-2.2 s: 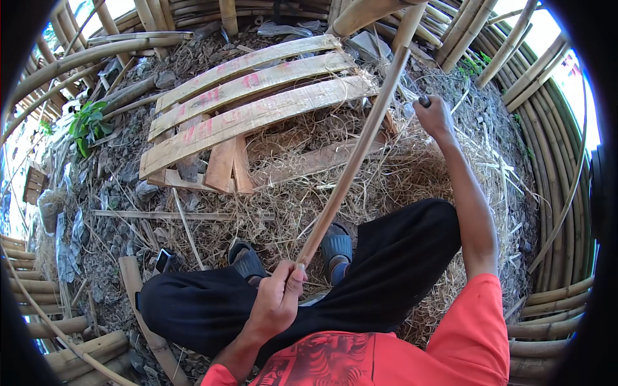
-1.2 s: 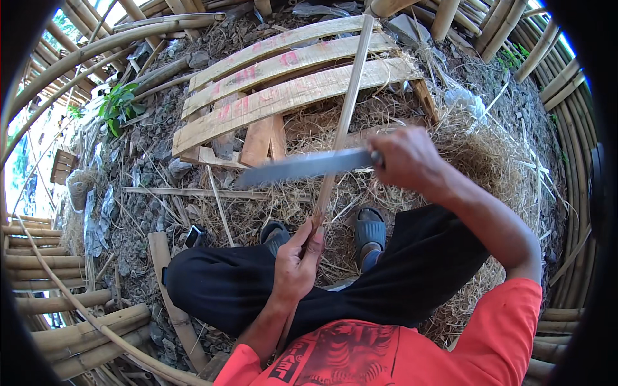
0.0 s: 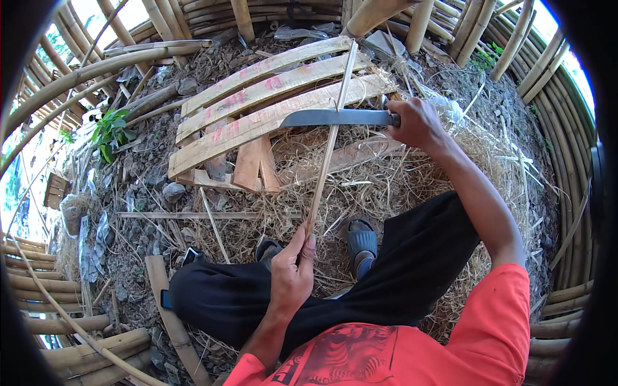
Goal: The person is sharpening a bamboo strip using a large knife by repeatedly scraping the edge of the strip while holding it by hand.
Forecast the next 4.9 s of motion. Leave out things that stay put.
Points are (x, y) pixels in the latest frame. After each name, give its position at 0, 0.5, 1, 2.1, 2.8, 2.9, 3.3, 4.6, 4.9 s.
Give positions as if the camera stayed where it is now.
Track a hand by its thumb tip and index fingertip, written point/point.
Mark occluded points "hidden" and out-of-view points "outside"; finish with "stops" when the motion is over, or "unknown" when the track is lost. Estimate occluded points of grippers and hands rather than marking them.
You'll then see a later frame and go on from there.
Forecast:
thin bamboo strip: (326, 159) (349, 154) (336, 156) (356, 167) (345, 150) (347, 161) (293, 132) (312, 148) (318, 140)
large knife with black handle: (343, 117) (422, 89) (337, 136) (402, 80) (405, 72) (387, 84) (395, 127) (329, 138) (293, 222)
left hand: (312, 239)/(306, 222) (320, 250)/(316, 231) (317, 239)/(314, 219) (323, 253)/(318, 231) (319, 240)/(313, 219) (321, 241)/(315, 220) (290, 235)/(284, 217) (299, 226)/(308, 218) (306, 230)/(314, 225)
right hand: (395, 121)/(394, 116) (429, 103)/(437, 109) (387, 140)/(386, 134) (416, 100)/(424, 111) (408, 107)/(415, 114) (398, 126)/(403, 122) (416, 150)/(419, 156) (379, 145)/(381, 136) (342, 206)/(344, 194)

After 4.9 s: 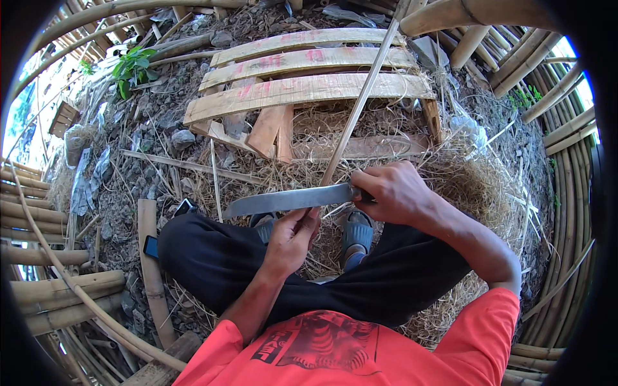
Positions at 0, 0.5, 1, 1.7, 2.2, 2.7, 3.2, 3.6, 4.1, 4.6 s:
thin bamboo strip: (352, 123) (347, 133) (342, 143) (359, 165) (341, 167) (345, 168) (349, 164) (360, 155) (372, 153) (409, 168)
large knife with black handle: (304, 198) (301, 197) (312, 177) (421, 83) (306, 201) (339, 134) (335, 135) (363, 119) (415, 80) (469, 112)
left hand: (316, 209)/(325, 207) (319, 213)/(323, 205) (314, 215)/(314, 194) (322, 233)/(322, 211) (318, 213)/(329, 220) (315, 218)/(319, 234) (314, 224)/(316, 241) (315, 226)/(315, 245) (320, 230)/(317, 248) (332, 250)/(326, 265)
right hand: (358, 195)/(364, 183) (361, 192)/(364, 177) (371, 171)/(377, 161) (438, 115)/(440, 116) (366, 188)/(371, 178) (398, 145)/(399, 145) (396, 146)/(398, 145) (419, 131)/(420, 127) (441, 114)/(444, 113) (469, 116)/(472, 127)

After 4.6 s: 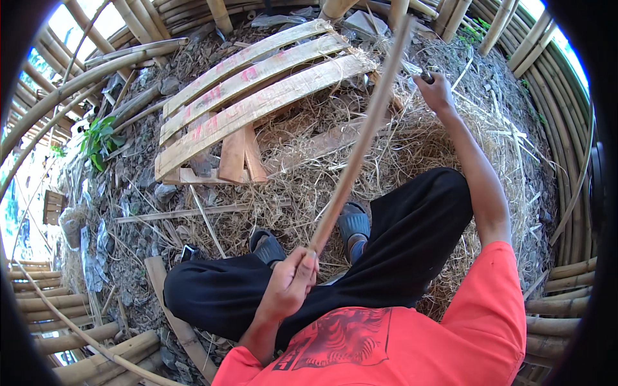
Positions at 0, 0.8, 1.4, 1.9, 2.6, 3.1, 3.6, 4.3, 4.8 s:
thin bamboo strip: (360, 150) (320, 139) (348, 149) (305, 138) (294, 163) (292, 158) (299, 154) (303, 165) (310, 158)
large knife with black handle: (413, 69) (315, 145) (401, 54) (381, 91) (287, 231) (287, 170) (287, 219) (299, 126) (316, 104)
left hand: (311, 253)/(313, 268) (297, 239)/(301, 258) (305, 252)/(307, 269) (290, 224)/(298, 238) (287, 226)/(295, 244) (282, 226)/(295, 248) (290, 227)/(299, 242) (294, 236)/(301, 245) (293, 239)/(299, 258)
right hand: (414, 74)/(422, 83) (372, 123)/(371, 114) (411, 70)/(416, 75) (379, 99)/(387, 99) (335, 188)/(334, 179) (344, 148)/(345, 142) (339, 183)/(337, 174) (353, 124)/(354, 126) (363, 111)/(367, 114)

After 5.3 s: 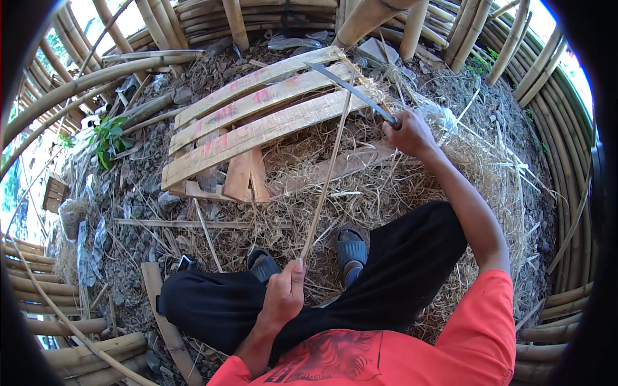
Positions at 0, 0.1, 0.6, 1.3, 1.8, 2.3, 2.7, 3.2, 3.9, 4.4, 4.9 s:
thin bamboo strip: (328, 178) (331, 174) (335, 172) (326, 171) (324, 169) (312, 190) (308, 185) (321, 190) (307, 183) (304, 188) (306, 182)
large knife with black handle: (357, 94) (361, 93) (345, 131) (302, 223) (308, 195) (310, 181) (299, 202) (380, 117) (302, 125) (284, 170) (304, 114)
left hand: (297, 261)/(300, 276) (300, 260)/(301, 274) (304, 259)/(303, 273) (298, 257)/(303, 274) (295, 256)/(299, 275) (299, 253)/(302, 265) (296, 254)/(299, 268) (302, 261)/(304, 276) (294, 248)/(303, 260) stops
right hand: (388, 122)/(398, 131) (391, 122)/(401, 131) (388, 133)/(392, 135) (355, 184)/(352, 181) (360, 168)/(358, 166) (362, 173)/(361, 169) (354, 178)/(356, 174) (376, 126)/(384, 132) (340, 135)/(346, 144) (326, 169)/(330, 174) (339, 134)/(342, 140)

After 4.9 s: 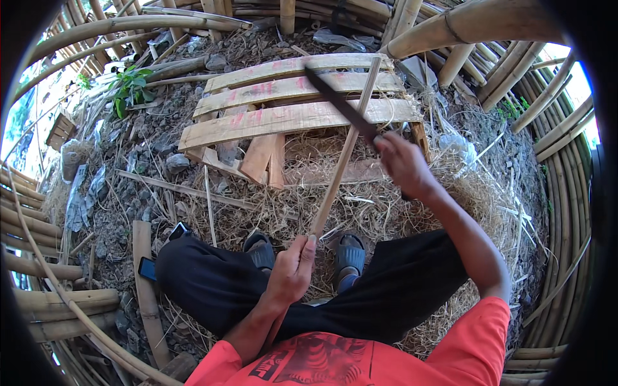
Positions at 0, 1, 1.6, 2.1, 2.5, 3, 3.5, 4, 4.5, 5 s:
thin bamboo strip: (336, 179) (355, 182) (363, 178) (366, 179) (362, 179) (351, 167) (342, 166) (345, 177) (344, 177) (351, 183)
large knife with black handle: (350, 112) (381, 110) (428, 113) (403, 109) (389, 122) (321, 223) (303, 230) (350, 141) (342, 155) (377, 135)
left hand: (310, 238)/(311, 254) (318, 256)/(312, 263) (322, 256)/(317, 263) (322, 258)/(315, 265) (322, 253)/(314, 259) (315, 248)/(316, 241) (314, 243)/(315, 238) (317, 247)/(312, 228) (314, 248)/(309, 228) (317, 254)/(313, 235)
right hand: (380, 140)/(379, 147) (415, 128)/(417, 123) (429, 130)/(431, 127) (430, 130)/(431, 124) (420, 139)/(417, 136) (362, 200)/(367, 197) (350, 209)/(348, 200) (390, 154)/(392, 155) (388, 154)/(387, 151) (405, 151)/(406, 149)

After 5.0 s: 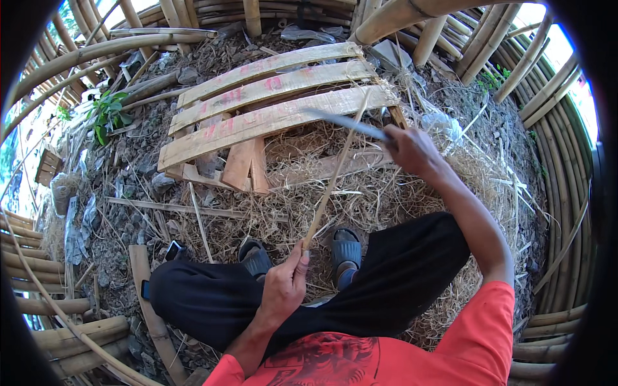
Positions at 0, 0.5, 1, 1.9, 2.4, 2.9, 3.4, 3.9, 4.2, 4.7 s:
thin bamboo strip: (333, 179) (323, 172) (331, 175) (341, 173) (350, 175) (337, 184) (333, 180) (333, 184) (334, 185) (335, 178)
large knife with black handle: (355, 125) (314, 180) (365, 108) (333, 147) (355, 129) (345, 160) (348, 136) (358, 118) (372, 106) (373, 117)
left hand: (308, 256)/(302, 237) (302, 243)/(299, 229) (306, 245)/(301, 230) (311, 248)/(311, 235) (314, 253)/(315, 239) (308, 250)/(322, 250) (307, 247)/(323, 251) (306, 248)/(323, 250) (308, 249)/(325, 250) (306, 240)/(320, 248)
right hand: (387, 138)/(388, 136) (354, 164)/(354, 161) (395, 125)/(396, 123) (374, 142)/(378, 144) (394, 131)/(393, 129) (384, 144)/(383, 145) (394, 133)/(388, 126) (402, 122)/(395, 111) (410, 112)/(408, 106) (405, 130)/(406, 128)

